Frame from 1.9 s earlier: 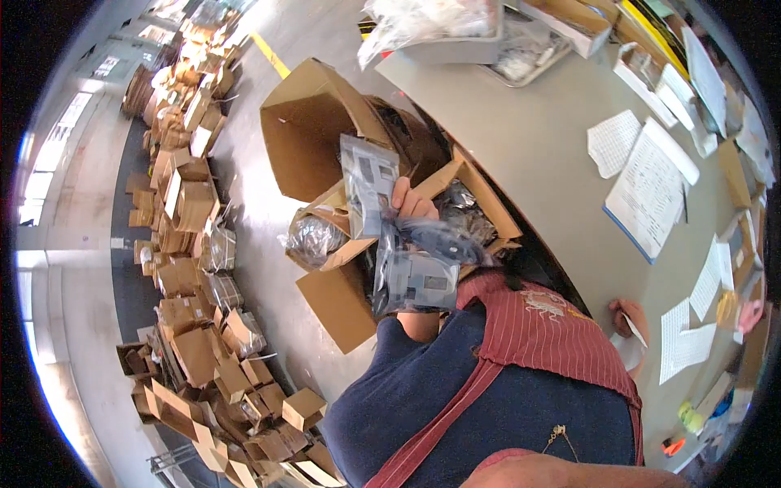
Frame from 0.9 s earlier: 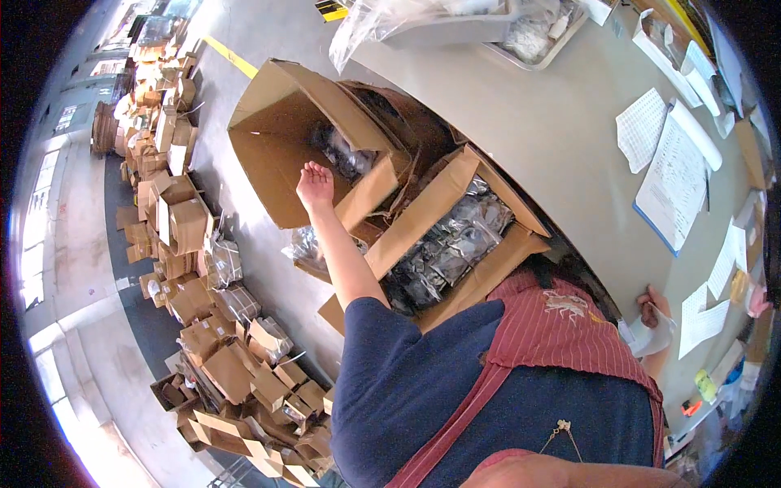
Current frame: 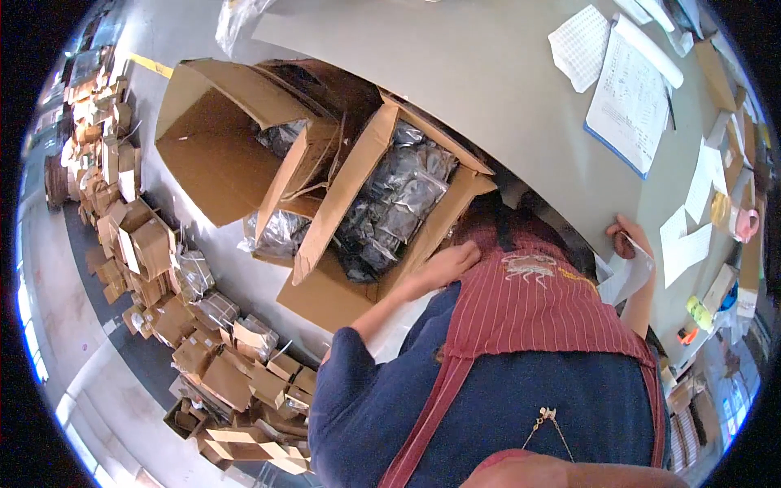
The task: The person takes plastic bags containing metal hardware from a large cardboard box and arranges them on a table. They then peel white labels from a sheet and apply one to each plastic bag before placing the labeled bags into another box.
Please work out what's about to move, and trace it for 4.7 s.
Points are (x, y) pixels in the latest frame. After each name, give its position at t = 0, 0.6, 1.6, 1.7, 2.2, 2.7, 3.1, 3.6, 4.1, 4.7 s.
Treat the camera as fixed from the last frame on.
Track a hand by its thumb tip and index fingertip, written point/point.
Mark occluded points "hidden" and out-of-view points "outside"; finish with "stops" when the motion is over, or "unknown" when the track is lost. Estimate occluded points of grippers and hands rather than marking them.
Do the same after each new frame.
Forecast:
curled white label sheet: (625, 276) (608, 286) (597, 289) (597, 281) (595, 285) (595, 278) (631, 263) (644, 278) (616, 252) (615, 228)
silver hardware bag: hidden hidden hidden hidden hidden hidden hidden hidden (554, 122) (506, 69)
left hand: (481, 258)/(480, 256) (421, 189)/(425, 159) (399, 173)/(398, 144) (382, 170)/(383, 146) (410, 186)/(401, 163) (391, 214)/(383, 194) (384, 218)/(370, 197) (607, 174)/(593, 142) (550, 183)/(575, 156) (538, 117)/(548, 98)
right hand: (622, 217)/(613, 236) (620, 216)/(613, 239) (627, 226)/(615, 247) (622, 214)/(611, 236) (622, 220)/(612, 240) (620, 222)/(609, 240) (633, 222)/(623, 236) (653, 232)/(644, 238) (652, 222)/(644, 209) (643, 199)/(655, 198)

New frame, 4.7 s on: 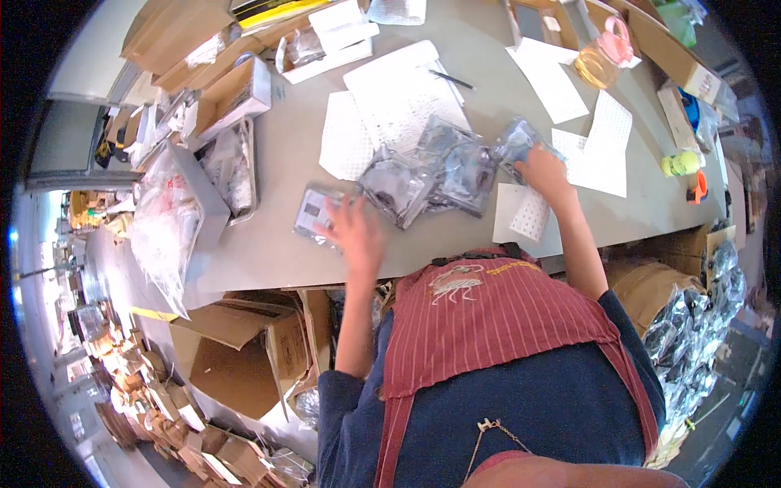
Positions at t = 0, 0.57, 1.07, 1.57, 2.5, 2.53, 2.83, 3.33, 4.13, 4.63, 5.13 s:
curled white label sheet: (522, 215) (529, 213) (525, 215) (527, 214) (530, 216) (530, 216) (540, 221) (542, 231) (542, 227) (542, 238) (568, 236)
silver hardware bag: (318, 213) (315, 223) (299, 212) (290, 223) (287, 228) stops
silver hardware bag: (397, 187) (369, 223) (353, 219) stops
silver hardware bag: (522, 144) (519, 156) (520, 154) (520, 154) (521, 160) (523, 161) (527, 165) (533, 167) stops
silver hardware bag: (465, 174) (465, 174) (465, 174) (465, 174) (465, 174) (465, 174) (470, 174) (497, 203) (495, 195) (499, 196) (495, 188)
silver hardware bag: hidden hidden hidden hidden hidden hidden hidden (456, 171) (444, 213) stops
silver hardware bag: hidden hidden hidden hidden hidden hidden hidden hidden (438, 150) (446, 147) (404, 130)
left hand: (369, 218)/(360, 200) (366, 249)/(371, 242) (304, 247)/(301, 224) (281, 230)/(269, 224) (439, 206)/(427, 198) (444, 204)/(432, 196) (460, 183)/(453, 176) (454, 166)/(446, 147) (419, 214)/(405, 227) (438, 166)/(440, 123) (390, 146)/(393, 164)
right hand: (518, 166)/(531, 149) (518, 173)/(541, 172) (516, 173)/(539, 173) (519, 173)/(542, 170) (529, 174)/(544, 172) (529, 170)/(543, 167) (545, 177)/(546, 159) (523, 196)/(529, 194) (530, 185)/(531, 184) (536, 197)/(529, 186) (587, 182)/(580, 177)

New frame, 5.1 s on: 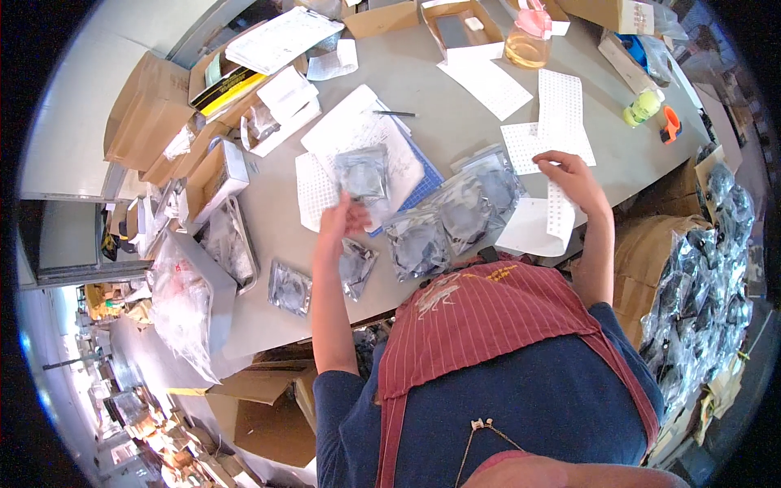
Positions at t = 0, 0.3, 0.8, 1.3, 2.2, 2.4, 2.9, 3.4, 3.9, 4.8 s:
curled white label sheet: (541, 224) (533, 223) (506, 231) (514, 234) (538, 224) (539, 219) (547, 204) (540, 208) (534, 223) (516, 232)
bunch of silver plastic bags: hidden hidden hidden hidden hidden hidden (411, 332) (408, 337) (396, 353) (301, 343)
flat white label sheet: (561, 112) (548, 103) (516, 95) stops
left hand: (355, 194)/(364, 208) (437, 239)/(438, 221) (422, 213)/(415, 191) (377, 246)/(361, 234) (422, 323)/(393, 335) (417, 320)/(397, 335) (404, 331)/(398, 338) (414, 342)/(398, 335) (402, 354)/(387, 354) (289, 377)/(284, 361)
right hand: (542, 167)/(536, 164) (530, 178)/(522, 170) (489, 207)/(471, 198) (491, 199)/(475, 196) (504, 186)/(493, 182) (507, 186)/(494, 184) (511, 169)/(499, 170) (507, 176)/(494, 177) (500, 184)/(490, 182) (494, 191)/(481, 190)

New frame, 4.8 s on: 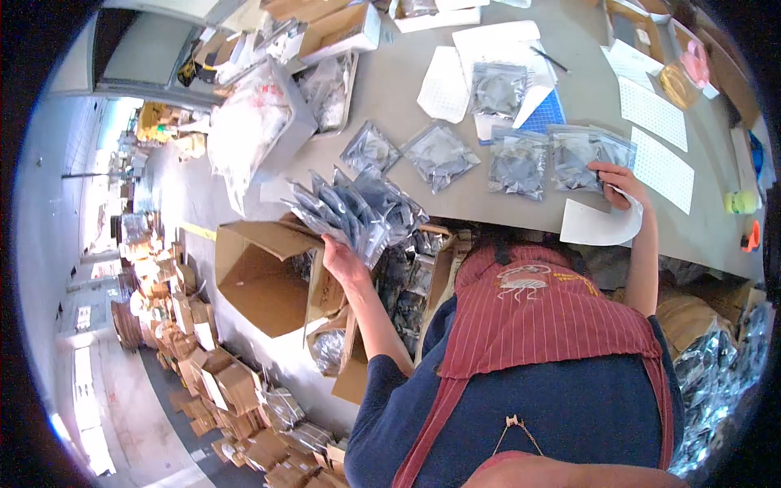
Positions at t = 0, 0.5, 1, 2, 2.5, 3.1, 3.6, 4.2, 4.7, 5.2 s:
curled white label sheet: (602, 222) (593, 214) (595, 218) (586, 176) (603, 177) (609, 199) (607, 206) (615, 216) (618, 222) (619, 209)
bunch of silver plastic bags: (354, 210) (359, 98) (355, 82) (467, 61) (423, 58) (423, 54) (426, 49) (396, 52) (428, 72) (428, 72)
silver hardware bag: hidden hidden hidden (578, 101) (603, 96) stops
silver hardware bag: hidden hidden hidden hidden hidden hidden hidden (398, 100) (401, 112) (353, 78)
left hand: (323, 237)/(325, 221) (343, 109)/(348, 106) (339, 91)/(340, 92) (448, 68)/(455, 68) (402, 64)/(401, 66) (422, 69)/(395, 65) (438, 82)/(427, 58) (370, 29)/(376, 39) (416, 109)/(390, 81) (338, 81)/(348, 84)
right hand: (602, 174)/(590, 168) (601, 175)/(590, 168) (604, 177)/(593, 171) (598, 122)/(596, 128) (631, 138)/(619, 141) (638, 161)/(629, 158) (637, 169)/(629, 164) (644, 180)/(636, 174) (654, 187)/(648, 182) (655, 178)/(647, 172)

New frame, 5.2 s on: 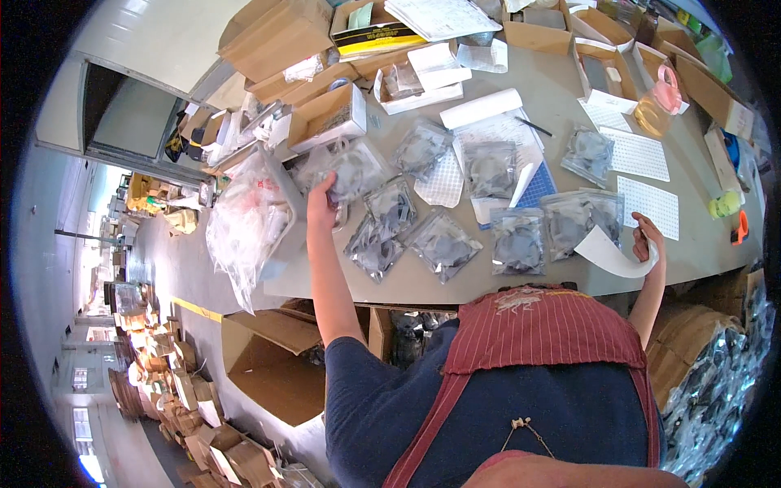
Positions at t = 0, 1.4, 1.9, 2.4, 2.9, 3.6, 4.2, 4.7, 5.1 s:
curled white label sheet: (614, 256) (620, 275) (600, 258) (640, 306) (651, 329) (666, 243) (631, 241) (586, 253) (568, 239)
silver hardware bag: (588, 154) (588, 154) (588, 154) (591, 149) (574, 155) (562, 147) stops
silver hardware bag: (350, 171) (373, 152) stops
left hand: (334, 172)/(343, 173) (433, 184)/(399, 152) (438, 202)/(404, 184) (574, 179)/(581, 154) (591, 170)/(603, 163) (663, 275)/(665, 242) (626, 237)/(628, 224) (575, 255)/(577, 238) (554, 248)/(552, 237)
right hand: (643, 219)/(635, 214) (652, 231)/(646, 224) (633, 214)/(626, 206) (678, 268)/(672, 258) (683, 283)/(680, 271) (703, 218)/(704, 209) (660, 227)/(658, 211) (600, 257)/(597, 230) (580, 243)/(581, 219)

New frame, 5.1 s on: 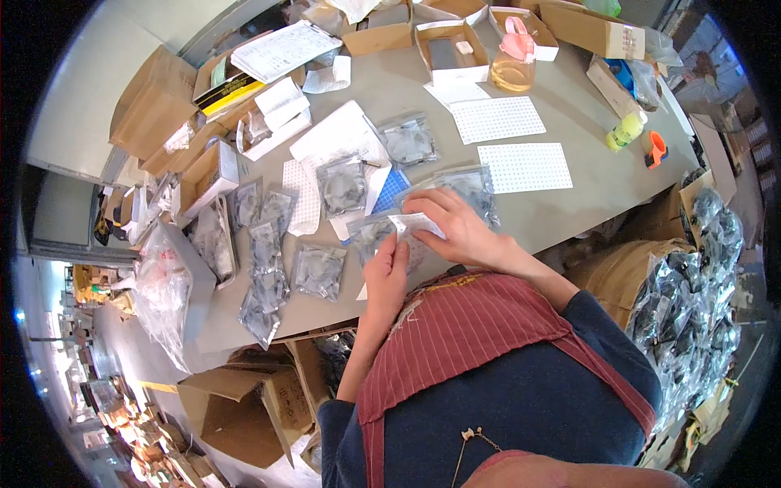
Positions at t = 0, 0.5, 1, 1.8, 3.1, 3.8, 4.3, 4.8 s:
curled white label sheet: (412, 232) (424, 229) (421, 237) (413, 233) (422, 236) (416, 249) (358, 259) (380, 270)
left hand: (403, 245)/(403, 233) (399, 237)/(408, 223) (393, 249)/(400, 237) (386, 246)/(392, 232) (407, 246)/(411, 233) (413, 250)/(417, 236) (327, 263)/(328, 249) (354, 276)/(356, 262)
right hand: (423, 232)/(412, 209) (478, 209)/(472, 196) (685, 404)/(648, 388) (694, 353)/(656, 343) (432, 225)/(431, 214) (430, 241)/(426, 232) (484, 191)/(488, 188) (442, 200)/(437, 196)

